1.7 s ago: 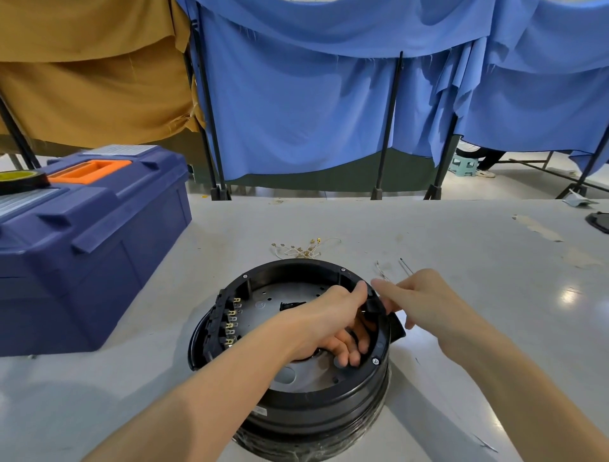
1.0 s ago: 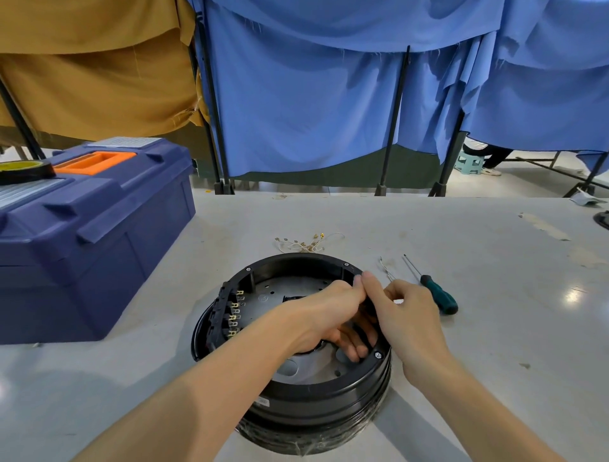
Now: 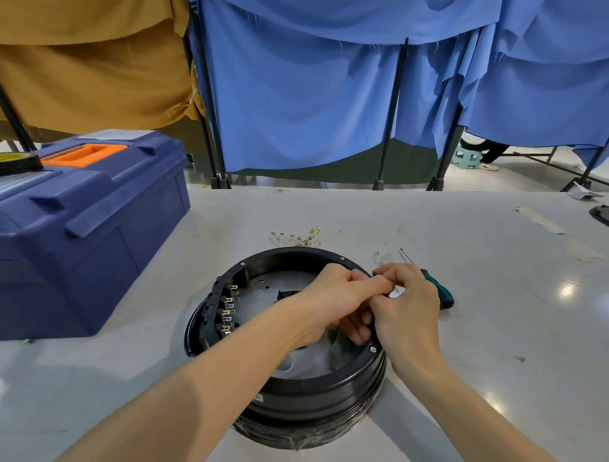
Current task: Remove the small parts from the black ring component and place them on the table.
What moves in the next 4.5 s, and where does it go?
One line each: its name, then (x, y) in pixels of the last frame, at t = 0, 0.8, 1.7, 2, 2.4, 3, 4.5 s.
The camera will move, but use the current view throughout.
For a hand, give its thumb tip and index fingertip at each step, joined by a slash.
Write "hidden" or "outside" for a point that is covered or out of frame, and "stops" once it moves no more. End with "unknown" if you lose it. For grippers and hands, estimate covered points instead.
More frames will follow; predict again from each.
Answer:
black ring housing: (288, 341) (294, 332) (295, 332) (292, 333) (301, 334) (341, 342) (338, 347)
black power socket: hidden (404, 263) (368, 256) stops
red and black rocker switch: (228, 291) (228, 291) (228, 291) (228, 291) (228, 291) (228, 291) (266, 293)
left hand: (394, 286)/(381, 304) (351, 268)/(358, 244) (345, 268)/(360, 245) (325, 249)/(331, 228) (268, 255)/(267, 245) (269, 262)/(279, 262) (254, 296)/(267, 274)
right hand: (369, 288)/(375, 289) (391, 277)/(399, 269) (375, 268)/(384, 250) (378, 248)/(377, 260) (365, 285)/(351, 272) (360, 259)/(357, 249) (275, 290)/(286, 304)

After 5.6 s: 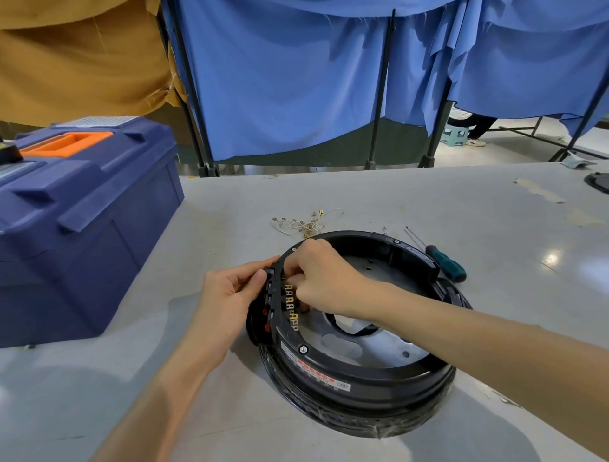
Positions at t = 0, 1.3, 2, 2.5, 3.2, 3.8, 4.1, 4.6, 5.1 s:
red and black rocker switch: (277, 277) (275, 247) (355, 316) (352, 291) (348, 256) hidden hidden hidden hidden
red and black rocker switch: (280, 292) (280, 292) (280, 292) (280, 292) (280, 292) (280, 292) (280, 292) (280, 292) (267, 294)
left hand: (264, 273)/(282, 258) (272, 249)/(276, 235) (298, 268)/(303, 243) (291, 272)/(302, 249) (289, 275)/(303, 252) (286, 278)/(304, 257) (286, 278)/(303, 255) (264, 278)/(262, 265) (258, 298)/(262, 289)
right hand: (303, 275)/(311, 283) (292, 255)/(301, 233) (356, 245)/(357, 247) (341, 330)/(333, 311) (343, 277)/(356, 259) (406, 255)/(409, 255) (418, 224)/(416, 228) (291, 299)/(293, 297) (283, 291)/(305, 297)

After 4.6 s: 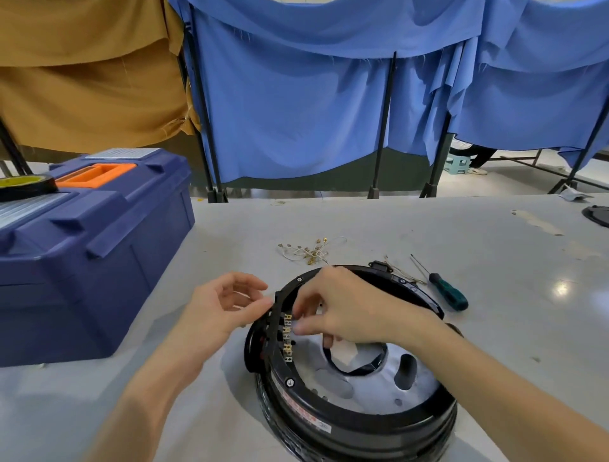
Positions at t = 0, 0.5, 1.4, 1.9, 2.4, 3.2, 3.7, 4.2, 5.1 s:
black ring housing: (355, 362) (358, 365) (357, 366) (355, 365) (356, 365) (354, 364) (332, 363) (326, 357) (327, 359)
red and black rocker switch: (281, 320) (274, 320) (273, 317) (271, 315) (270, 315) (263, 311) (249, 277) (285, 275) (418, 310)
left hand: (270, 303)/(268, 291) (263, 323)/(268, 314) (262, 319)/(268, 312) (262, 318)/(269, 311) (260, 321)/(267, 312) (260, 316)/(265, 308) (248, 276)/(253, 267) (277, 278)/(278, 261) (257, 310)/(280, 278)
right hand: (295, 325)/(296, 323) (287, 317)/(308, 324) (290, 313)/(300, 317) (290, 310)/(299, 315) (294, 310)/(300, 311) (295, 312)/(301, 319) (279, 310)/(278, 316) (298, 267)/(297, 274) (381, 264)/(410, 295)

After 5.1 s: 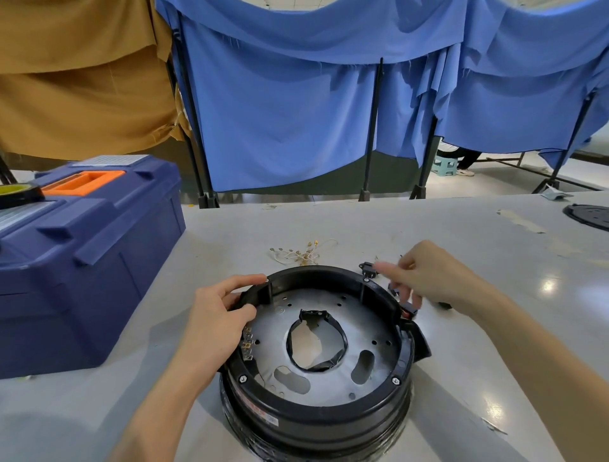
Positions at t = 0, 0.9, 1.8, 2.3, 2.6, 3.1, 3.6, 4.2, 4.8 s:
black ring housing: (319, 360) (287, 346) (286, 342) (271, 342) (262, 345) (247, 354) (245, 351) stops
red and black rocker switch: (269, 333) (269, 333) (269, 333) (269, 333) (269, 333) (269, 333) (327, 316) stops
left hand: (248, 314)/(271, 281) (206, 322)/(251, 270) (273, 322)/(299, 296) (303, 325)/(316, 325) (320, 330)/(325, 313) (315, 318)/(312, 324) (305, 305)/(312, 310) (289, 308)/(301, 312) (294, 308)/(299, 314)
right hand: (371, 265)/(399, 295) (337, 304)/(356, 291) (331, 267)/(327, 256) (335, 288)/(337, 294) (313, 285)/(321, 290) (330, 276)/(321, 287) (326, 322)/(331, 309) (327, 306)/(321, 305) (325, 309)/(324, 308)

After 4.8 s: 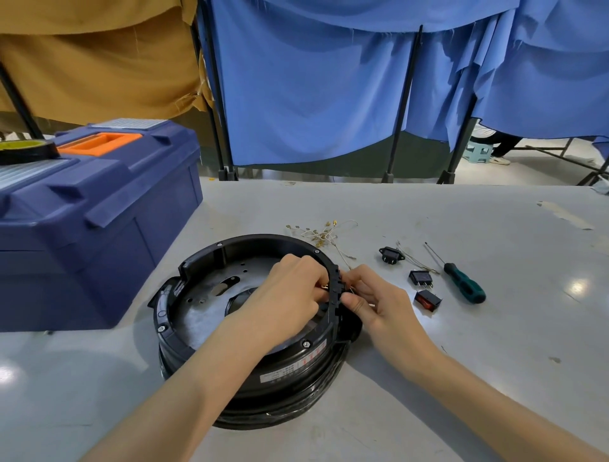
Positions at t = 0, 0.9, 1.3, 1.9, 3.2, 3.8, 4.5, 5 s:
red and black rocker switch: (342, 296) (341, 294) (349, 291) (437, 281) (426, 287) stops
red and black rocker switch: (234, 366) (234, 366) (234, 366) (234, 366) (336, 275) stops
left hand: (308, 289)/(313, 296) (310, 286)/(317, 287) (311, 287)/(322, 299) (313, 290)/(320, 300) (316, 274)/(310, 273) (310, 279)/(315, 285) (303, 278)/(317, 283) (306, 281)/(315, 288)
right hand: (341, 293)/(339, 291) (341, 297)/(341, 297) (342, 295)/(343, 296) (425, 288)/(439, 283) (343, 279)/(330, 271) (341, 285)/(326, 274) stops

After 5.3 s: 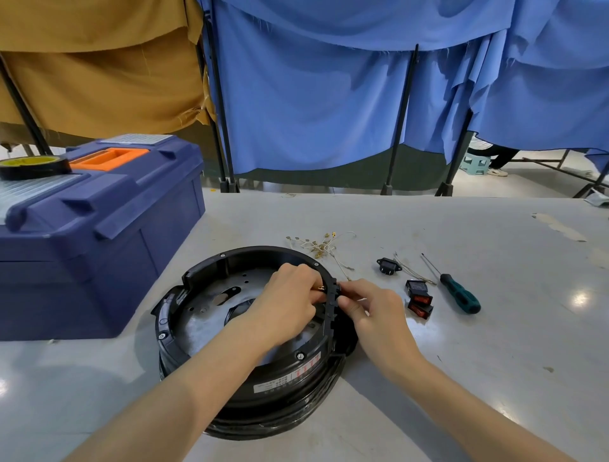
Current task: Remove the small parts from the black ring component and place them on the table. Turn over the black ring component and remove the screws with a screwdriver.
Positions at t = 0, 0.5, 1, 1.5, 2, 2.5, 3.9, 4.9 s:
black ring housing: (252, 337) (255, 333) (257, 333) (258, 333) (256, 335) (258, 335) (310, 321) (326, 233)
red and black rocker switch: (336, 289) (337, 285) (344, 286) (348, 286) (434, 272) hidden hidden hidden
left hand: (310, 290)/(319, 298) (305, 285)/(323, 289) (307, 289)/(319, 303) (315, 286)/(326, 304) (317, 286)/(329, 301) (320, 287)/(331, 298) (379, 391)/(353, 322) (326, 165)/(341, 200)
right hand: (339, 298)/(326, 290) (340, 294)/(326, 282) (342, 295)/(333, 284) (352, 293)/(347, 289) (436, 281)/(433, 272) (445, 279)/(426, 265) (375, 277)/(354, 272) (378, 254)/(365, 248)

